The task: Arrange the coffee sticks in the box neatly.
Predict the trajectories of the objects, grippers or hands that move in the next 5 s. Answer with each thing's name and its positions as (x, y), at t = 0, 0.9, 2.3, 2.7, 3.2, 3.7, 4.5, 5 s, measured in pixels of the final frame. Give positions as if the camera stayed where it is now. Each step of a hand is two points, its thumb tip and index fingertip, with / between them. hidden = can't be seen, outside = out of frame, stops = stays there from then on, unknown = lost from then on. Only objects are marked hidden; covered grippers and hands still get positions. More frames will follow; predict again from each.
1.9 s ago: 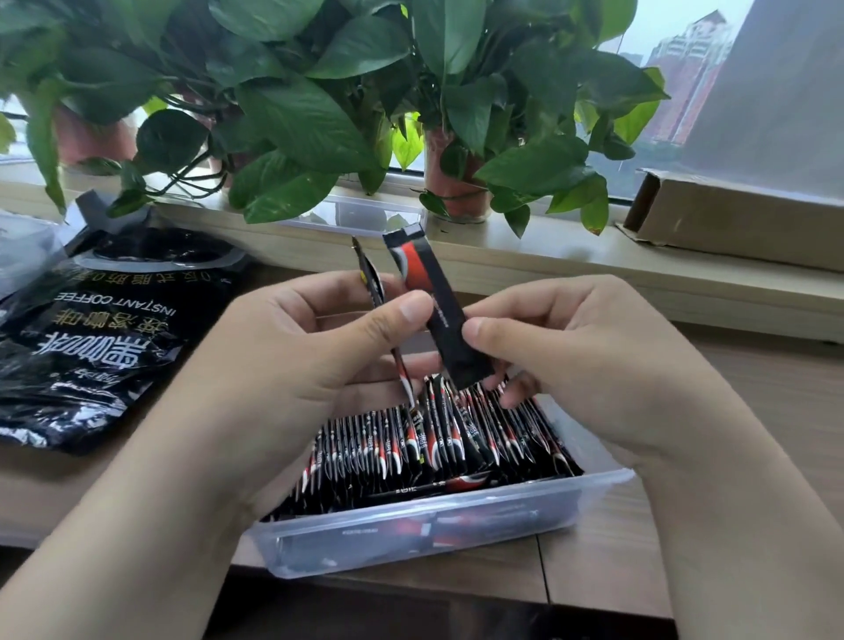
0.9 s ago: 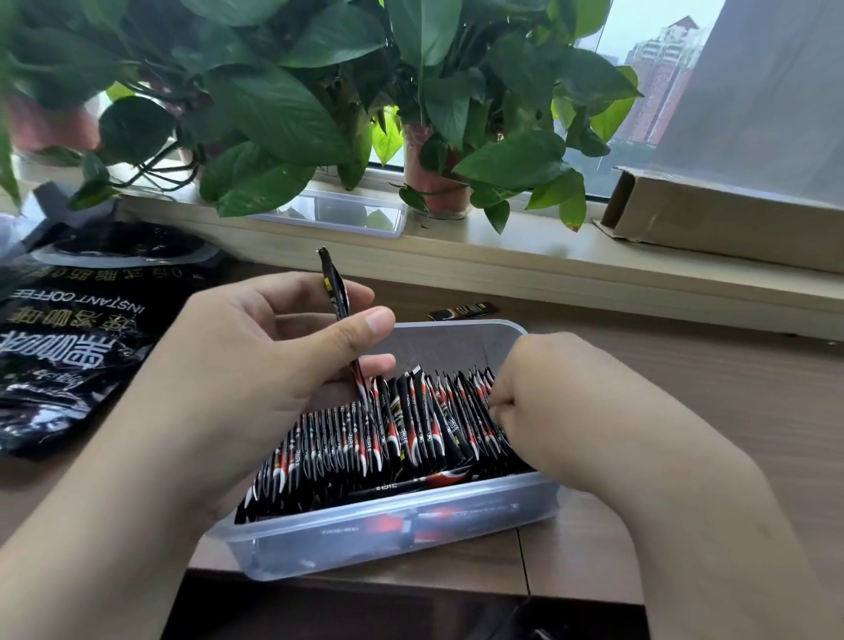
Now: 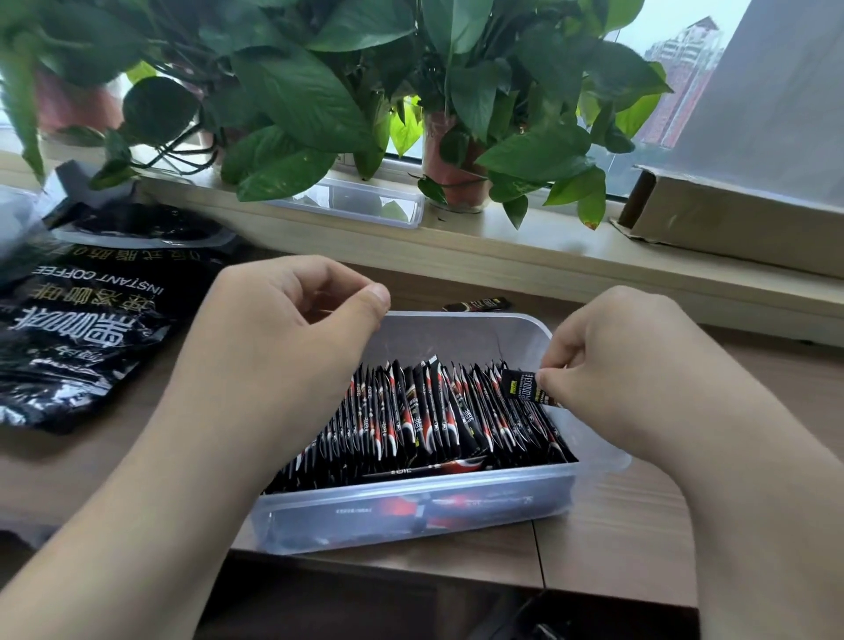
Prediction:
black coffee stick with yellow label: (531, 389) (515, 384) (523, 371) (511, 384) (544, 353) (522, 386) hidden hidden
left hand: (393, 284)/(397, 294) (391, 293)/(398, 309) (395, 300)/(398, 317) (396, 299)/(400, 316) (395, 299)/(400, 315) (396, 301)/(403, 319) (396, 325)/(408, 349) (377, 406)/(446, 416)
right hand: (544, 363)/(547, 384) (528, 367)/(528, 387) (545, 353)/(536, 372) (521, 358)/(511, 370) (561, 343)/(519, 334) (545, 367)/(520, 360) (510, 365)/(479, 364) (440, 428)/(437, 400)

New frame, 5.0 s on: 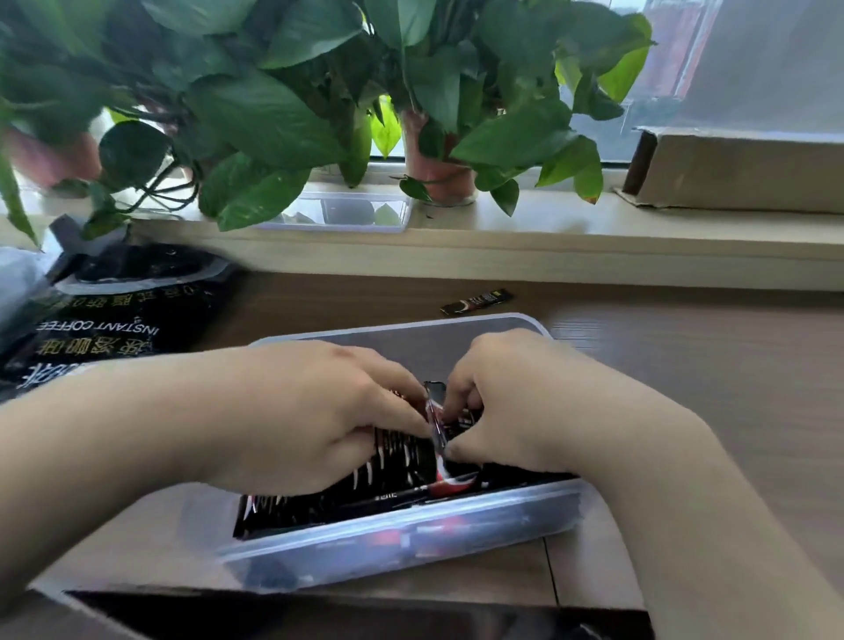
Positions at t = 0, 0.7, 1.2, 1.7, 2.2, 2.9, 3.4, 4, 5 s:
few black and red coffee sticks: (439, 429) (443, 430) (442, 426) (435, 419) (441, 386) (426, 400) (429, 398) (439, 379) (499, 368)
left hand: (360, 430)/(439, 429) (379, 434)/(439, 438) (368, 431)/(446, 435) (367, 432)/(444, 439) (375, 432)/(441, 436) (372, 426)/(439, 433) (373, 424)/(443, 433) (382, 432)/(448, 418) (406, 449)/(487, 428)
right hand: (434, 443)/(432, 412) (424, 445)/(472, 429) (441, 442)/(464, 423) (427, 449)/(463, 409) (446, 395)/(467, 406) (440, 444)/(462, 428) (443, 458)/(473, 434) (430, 412)/(483, 404) (481, 388)/(517, 407)

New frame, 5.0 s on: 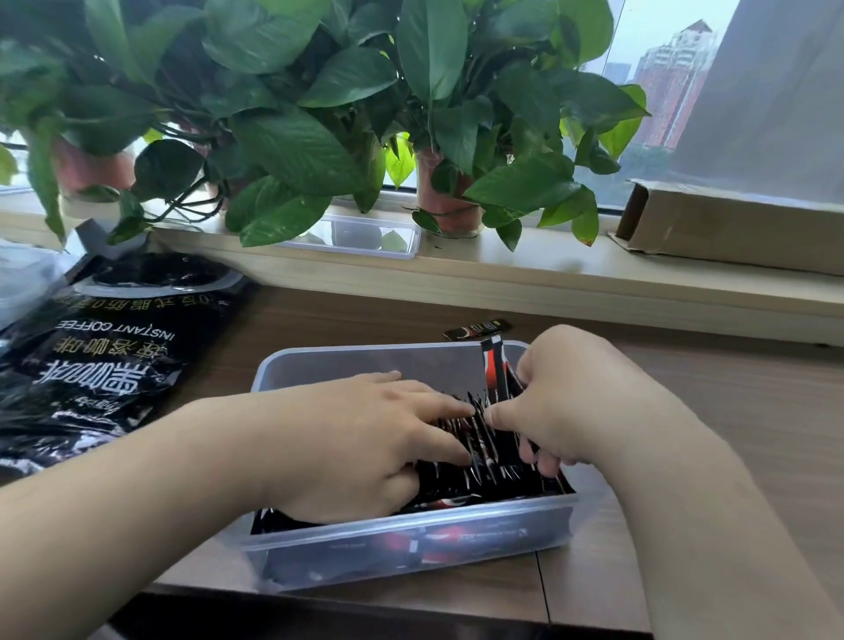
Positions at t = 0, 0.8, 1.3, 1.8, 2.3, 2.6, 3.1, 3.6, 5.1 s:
few black and red coffee sticks: (502, 393) (492, 417) (483, 421) (465, 421) hidden hidden hidden hidden hidden
left hand: (415, 464)/(488, 449) (446, 451)/(431, 450) (426, 441)/(461, 436) (430, 452)/(486, 450) (423, 431)/(459, 424) (428, 436)/(475, 419) (425, 427)/(451, 411) (425, 436)/(464, 416) (375, 576)/(303, 550)
right hand: (485, 411)/(518, 431) (477, 421)/(515, 433) (481, 404)/(531, 412) (460, 409)/(462, 406) (461, 433)/(462, 434) (453, 444)/(474, 415) (513, 392)/(508, 381) (499, 410)/(496, 406) (391, 581)/(394, 520)

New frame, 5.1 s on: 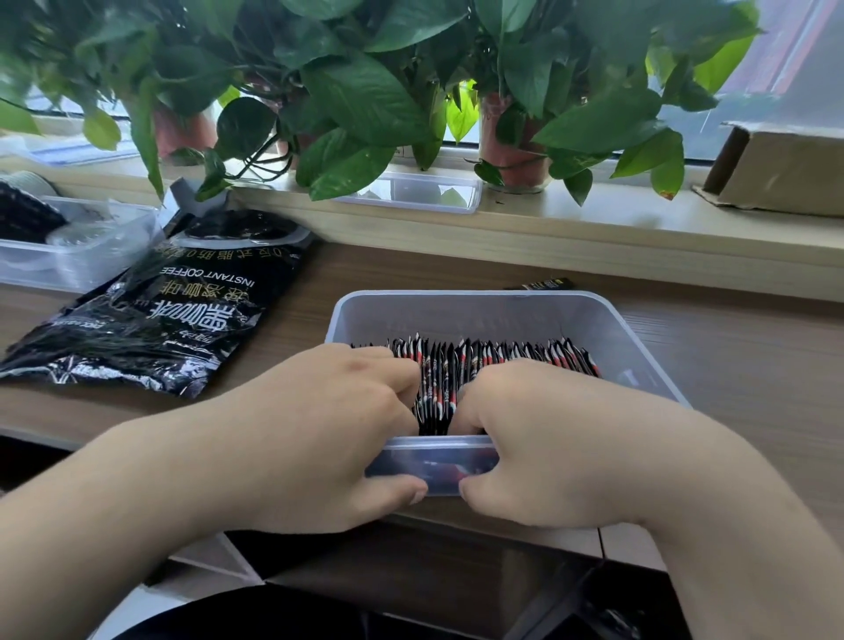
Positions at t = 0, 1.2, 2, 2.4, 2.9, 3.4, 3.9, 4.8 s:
bunch of black coffee sticks: hidden (437, 421) (452, 402) (449, 324) (442, 323) (443, 325) (446, 310) (482, 281)
small bunch of black coffee sticks: hidden hidden hidden hidden hidden hidden (588, 401) (570, 274)
left hand: (437, 491)/(372, 465) (435, 465)/(407, 432) (473, 440)/(422, 426) (453, 334)/(406, 372) (445, 321)/(402, 367) (446, 324)/(398, 371) (442, 310)/(401, 361) (516, 266)/(481, 320)
right hand: (453, 494)/(452, 452) (426, 462)/(511, 429) (510, 501)/(538, 434) (512, 463)/(532, 448) (498, 466)/(527, 450) (503, 465)/(540, 440) (553, 427)/(571, 438) (546, 231)/(536, 243)

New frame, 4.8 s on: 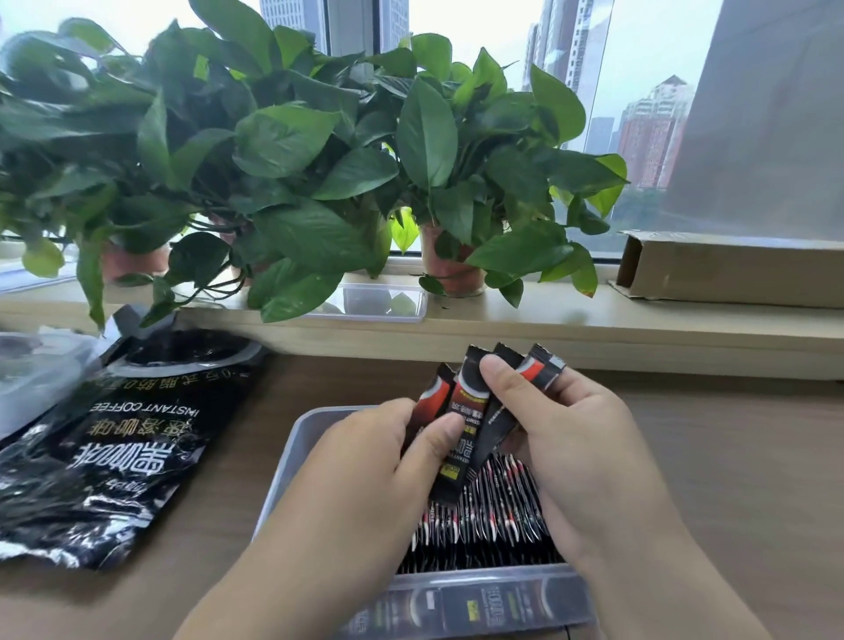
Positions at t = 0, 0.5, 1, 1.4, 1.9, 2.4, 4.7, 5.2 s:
bunch of black coffee sticks: (429, 416) (401, 402) (444, 422) (434, 416) (368, 383) (431, 408) (415, 447) (414, 436)
small bunch of black coffee sticks: (508, 402) (519, 423) (508, 426) (481, 443) (516, 424) (477, 436) hidden hidden
left hand: (458, 403)/(432, 452) (396, 404)/(411, 421) (456, 412)/(462, 456) (445, 408)/(454, 453) (381, 366)/(407, 414) (462, 390)/(485, 424) (482, 438)/(477, 458) (479, 404)/(487, 424)
right hand: (482, 364)/(474, 375) (521, 360)/(512, 382) (482, 372)/(515, 372) (467, 372)/(483, 389) (520, 366)/(522, 381) (457, 363)/(467, 362) unknown

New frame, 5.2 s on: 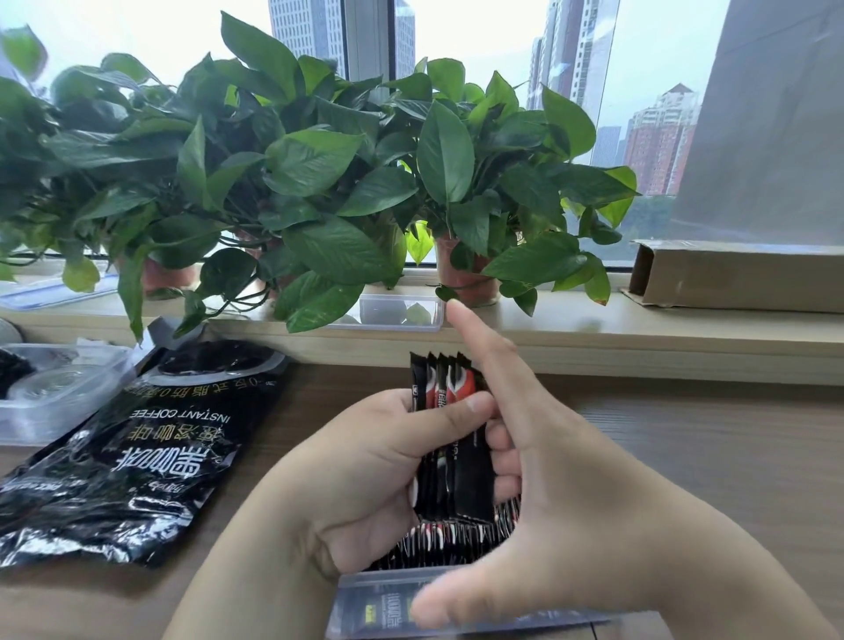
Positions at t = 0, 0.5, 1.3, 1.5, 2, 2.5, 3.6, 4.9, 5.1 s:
bunch of black coffee sticks: (446, 435) (418, 416) (402, 398) (397, 397) (395, 408) (347, 407) (368, 422) (387, 413) (403, 420)
small bunch of black coffee sticks: hidden hidden hidden hidden hidden (478, 427) (514, 628) outside outside
left hand: (506, 405)/(514, 424) (475, 384)/(481, 403) (430, 341)/(446, 371) (425, 344)/(454, 366) (430, 367)/(449, 379) (396, 369)/(395, 379) (412, 393)/(408, 408) (412, 350)/(455, 391) (419, 351)/(474, 398)

